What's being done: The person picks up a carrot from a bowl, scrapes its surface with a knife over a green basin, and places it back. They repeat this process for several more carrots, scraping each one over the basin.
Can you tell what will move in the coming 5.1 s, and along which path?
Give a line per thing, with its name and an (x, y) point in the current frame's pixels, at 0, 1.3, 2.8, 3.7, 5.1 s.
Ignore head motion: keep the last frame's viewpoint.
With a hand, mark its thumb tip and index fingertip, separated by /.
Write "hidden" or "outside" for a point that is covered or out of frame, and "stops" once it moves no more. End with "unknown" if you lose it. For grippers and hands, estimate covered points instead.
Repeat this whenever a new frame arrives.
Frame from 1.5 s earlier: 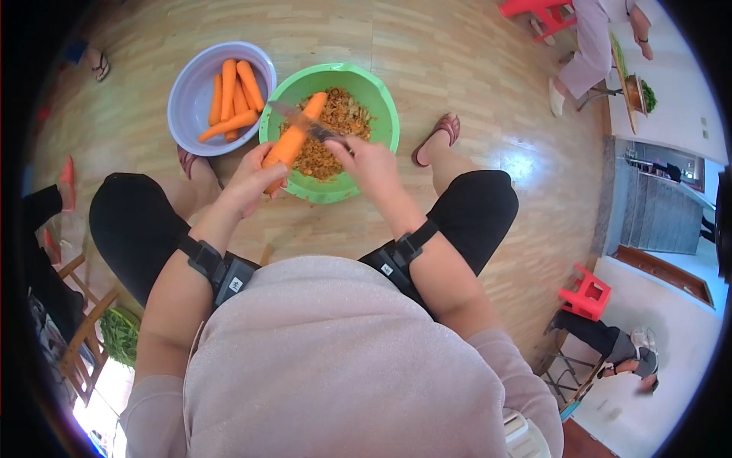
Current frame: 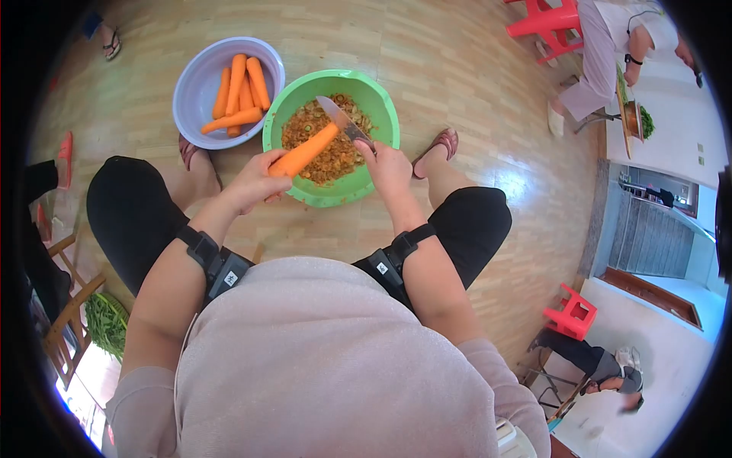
large orange carrot: (301, 155) (299, 156) (294, 134) (300, 151) (308, 157)
kitchen knife: (348, 125) (346, 126) (303, 151) (339, 130) (359, 137)
right hand: (357, 143)/(372, 156) (355, 142)/(366, 152) (317, 165)/(337, 171) (346, 146)/(365, 157) (365, 149)/(379, 161)

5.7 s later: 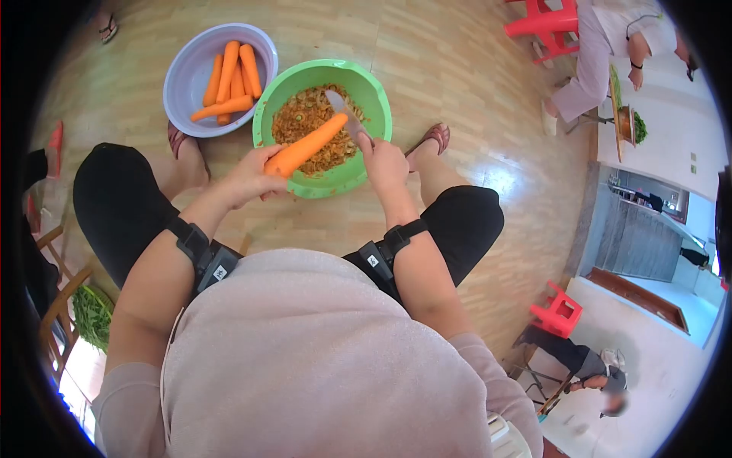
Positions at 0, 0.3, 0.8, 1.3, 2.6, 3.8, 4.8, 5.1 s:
large orange carrot: (302, 150) (299, 149) (288, 138) (289, 144) (292, 138) (292, 130) (292, 142) (286, 147)
kitchen knife: (352, 124) (348, 117) (333, 114) (328, 123) (324, 120) (290, 139) (330, 119) (328, 123)
left hand: (283, 187)/(294, 161) (282, 183)/(292, 158) (284, 164)/(286, 150) (284, 168)/(287, 158) (286, 162)/(289, 156) (282, 164)/(285, 148) (281, 168)/(287, 154) (280, 170)/(286, 156)
right hand: (361, 136)/(371, 152) (357, 134)/(363, 148) (344, 133)/(350, 145) (335, 139)/(349, 148) (331, 138)/(343, 148) (306, 156)/(324, 162) (340, 135)/(356, 146) (342, 140)/(356, 153)

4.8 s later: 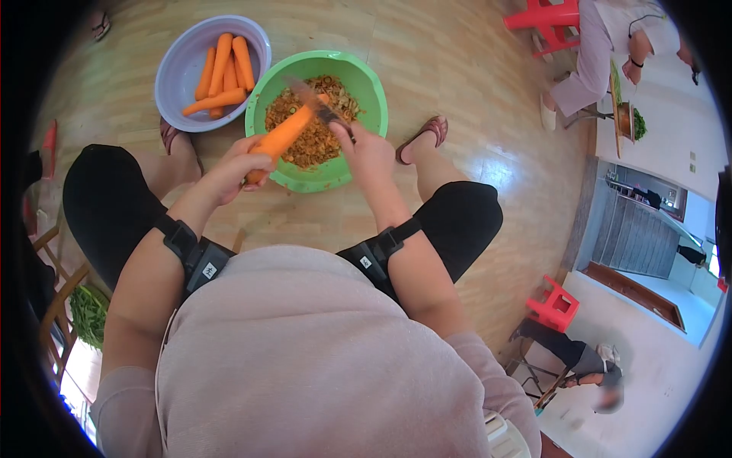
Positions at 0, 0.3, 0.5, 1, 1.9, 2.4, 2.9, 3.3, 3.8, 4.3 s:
large orange carrot: (282, 136) (277, 142) (287, 141) (302, 94) (301, 128) (298, 153) (309, 134) (313, 121) (301, 124) (302, 135)
kitchen knife: (323, 112) (321, 116) (345, 122) (353, 121) (408, 150) (333, 155) (348, 107) (299, 126) (306, 105) (364, 79)
left hand: (272, 163)/(278, 149) (271, 165)/(277, 151) (271, 171)/(279, 156) (287, 146)/(294, 110) (302, 181)/(311, 141) (290, 188)/(298, 172) (310, 169)/(313, 150) (305, 163)/(305, 145) (294, 164)/(300, 142) (289, 179)/(300, 152)
right hand: (333, 128)/(350, 139) (335, 133)/(350, 146) (352, 135)/(363, 150) (348, 139)/(348, 146) (394, 168)/(394, 164) (355, 181)/(360, 179) (358, 131)/(367, 133) (321, 148)/(335, 143) (325, 126)/(342, 136) (373, 106)/(381, 125)

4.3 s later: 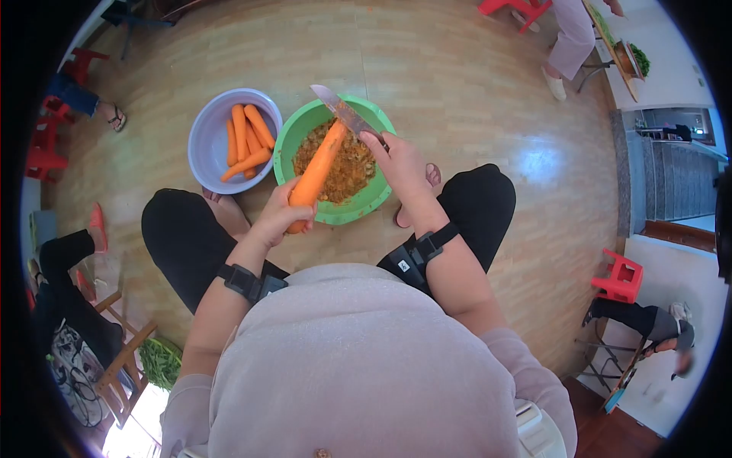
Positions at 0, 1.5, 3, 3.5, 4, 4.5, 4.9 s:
kitchen knife: (350, 118) (314, 157) (321, 159) (310, 171) (328, 156) (317, 160) (322, 158)
left hand: (312, 213)/(318, 190) (315, 208)/(314, 193) (315, 206)/(313, 194) (313, 203)/(310, 194) (315, 207)/(316, 196) (317, 208)/(316, 197) (322, 218)/(323, 205)
right hand: (363, 137)/(379, 150) (344, 173)/(352, 169) (346, 173)/(352, 155) (335, 183)/(349, 177) (349, 173)/(359, 152) (341, 178)/(349, 151) (347, 177)/(350, 146)

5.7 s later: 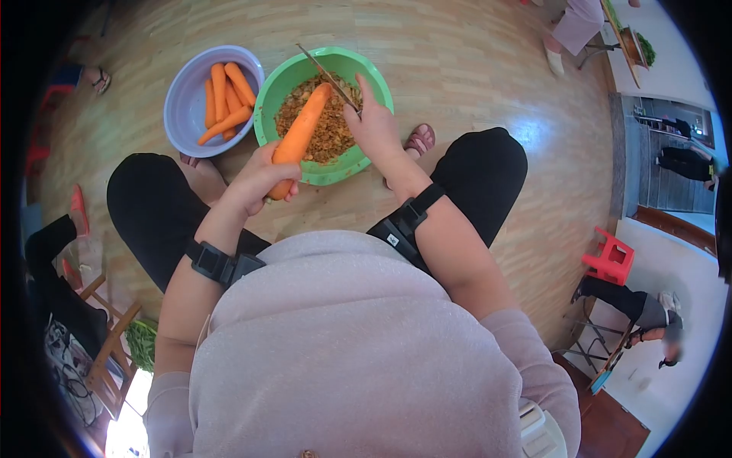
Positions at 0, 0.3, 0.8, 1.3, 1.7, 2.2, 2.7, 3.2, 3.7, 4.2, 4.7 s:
large orange carrot: (297, 140) (298, 140) (297, 137) (286, 133) (284, 127) (290, 127) (294, 131) (297, 132) (297, 135) (291, 135) (308, 144)
kitchen knife: (333, 85) (330, 82) (315, 106) (344, 105) (298, 106) (316, 96) (338, 94) (342, 96) (336, 98) (329, 105) (335, 90)
left hand: (301, 172)/(300, 156) (301, 170)/(300, 157) (301, 163)/(299, 151) (293, 163)/(293, 148) (296, 156)/(292, 136) (294, 162)/(290, 143) (291, 170)/(287, 150) (287, 171)/(281, 139) (270, 168)/(275, 135) (265, 166)/(272, 134) (298, 179)/(302, 159)
right hand: (349, 106)/(358, 80) (343, 107)/(351, 84) (339, 124)/(348, 110) (354, 122)/(367, 115) (325, 119)/(334, 126) (337, 111)/(351, 120) (348, 105)/(365, 118) (352, 105)/(369, 118) (351, 111)/(369, 123) (343, 117)/(361, 127) (350, 107)/(365, 121)

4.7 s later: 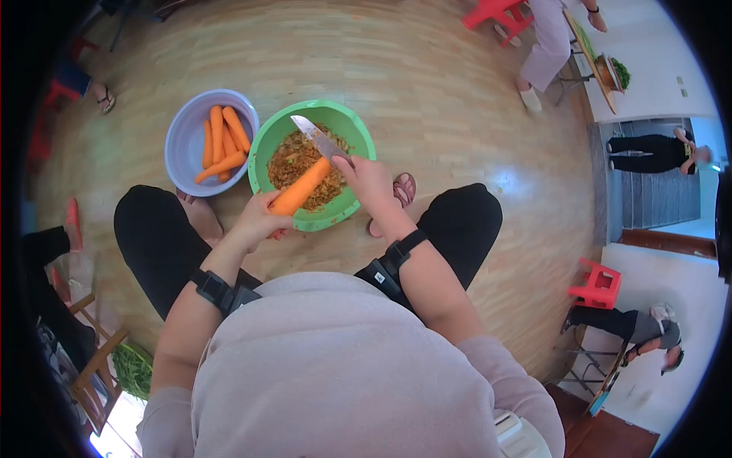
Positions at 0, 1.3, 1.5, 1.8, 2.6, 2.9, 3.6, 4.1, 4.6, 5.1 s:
large orange carrot: (299, 192) (291, 181) (294, 182) (292, 181) (289, 176) (287, 177) (289, 174) (289, 181) (289, 183) (287, 172)
kitchen knife: (324, 143) (341, 127) (319, 137) (340, 130) (279, 177) (308, 146) (293, 158) (322, 137) (325, 137) (274, 183)
left hand: (290, 224)/(293, 206) (284, 208)/(301, 194) (287, 208)/(302, 195) (285, 210)/(298, 197) (291, 202)/(294, 190) (290, 204)/(293, 194) (294, 209)/(291, 185) (290, 215)/(294, 188) (288, 214)/(295, 190) (289, 205)/(289, 191)
right hand: (336, 160)/(350, 172) (350, 147)/(361, 162) (331, 155)/(346, 164) (349, 147)/(361, 162) (299, 186)/(319, 191) (321, 165)/(337, 173) (310, 173)/(331, 178) (330, 156)/(347, 165) (334, 156)/(351, 165) (295, 196)/(315, 196)

